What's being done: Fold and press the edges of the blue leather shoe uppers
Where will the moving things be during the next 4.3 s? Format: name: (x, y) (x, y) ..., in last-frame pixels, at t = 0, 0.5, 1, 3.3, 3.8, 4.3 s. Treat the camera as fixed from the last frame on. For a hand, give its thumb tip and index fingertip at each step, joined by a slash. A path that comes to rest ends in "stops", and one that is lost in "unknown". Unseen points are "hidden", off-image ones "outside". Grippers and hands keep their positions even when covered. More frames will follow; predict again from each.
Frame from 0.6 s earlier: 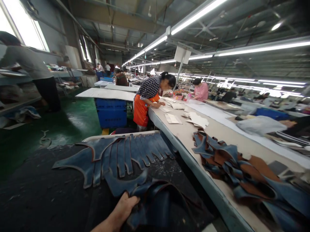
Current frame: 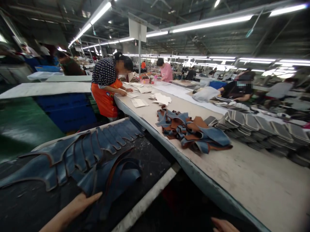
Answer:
stack of blue leather shoe uppers: (111, 180) (133, 217) (229, 224) stops
blue leather shoe upper: hidden hidden (106, 174) hidden hidden (193, 200)
left hand: (100, 188)/(97, 188) (87, 166)/(91, 165) (99, 157)/(108, 149) unknown

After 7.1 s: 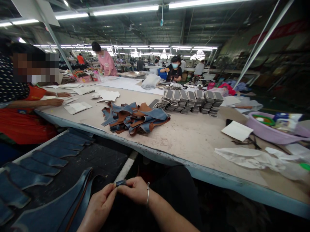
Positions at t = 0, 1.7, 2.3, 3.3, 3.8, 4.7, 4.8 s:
blue leather shoe upper: (121, 185) (129, 174) (133, 172) (131, 170) stops
left hand: (120, 190)/(121, 189) (123, 165)/(132, 168) (130, 183)/(131, 181) (128, 181)/(127, 178) (128, 185)/(128, 180) (126, 186)/(125, 185) (125, 185)/(124, 184)
right hand: (120, 187)/(126, 196) (132, 173)/(130, 179) (136, 165)/(133, 172) (129, 181)/(126, 178) (129, 185)/(131, 184) (128, 188)/(132, 188) (125, 189)/(128, 188)

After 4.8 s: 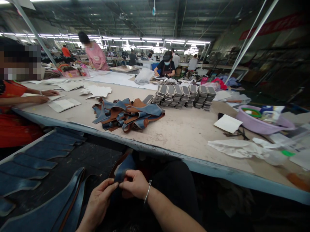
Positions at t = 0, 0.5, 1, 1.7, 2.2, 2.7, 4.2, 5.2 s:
stack of blue leather shoe uppers: (61, 205) (61, 205) (61, 205) (61, 205) (61, 205) outside outside outside
blue leather shoe upper: (124, 169) (125, 169) (124, 171) (122, 174) (126, 195) hidden (148, 109) (148, 109)
left hand: (120, 183)/(118, 182) (122, 182)/(122, 185) (120, 180)/(119, 188) (116, 184)/(116, 188) (111, 197)/(110, 207) (55, 202)/(57, 192) (9, 223)/(9, 224) outside
right hand: (120, 187)/(123, 186) (124, 179)/(128, 184) (122, 176)/(125, 188) (118, 186)/(124, 193) (116, 205)/(117, 210) unknown

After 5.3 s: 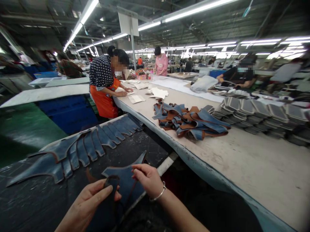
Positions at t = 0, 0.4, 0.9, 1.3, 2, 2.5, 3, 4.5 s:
blue leather shoe upper: (111, 193) (154, 193) (156, 194) (154, 186) (155, 192) (153, 193) (156, 190) (167, 180)
left hand: (115, 188)/(119, 191) (159, 192)/(159, 194) (163, 189)/(161, 193) (163, 191)/(158, 187) (161, 197)/(159, 199) (159, 197)/(156, 200) (157, 199)/(156, 192) (160, 186)/(163, 194)
right hand: (136, 171)/(133, 166) (163, 190)/(159, 189) (166, 192)/(162, 193) (161, 190)/(162, 175) (163, 198)/(160, 183) (161, 201)/(169, 214) (164, 197)/(171, 211) (180, 174)/(177, 183)

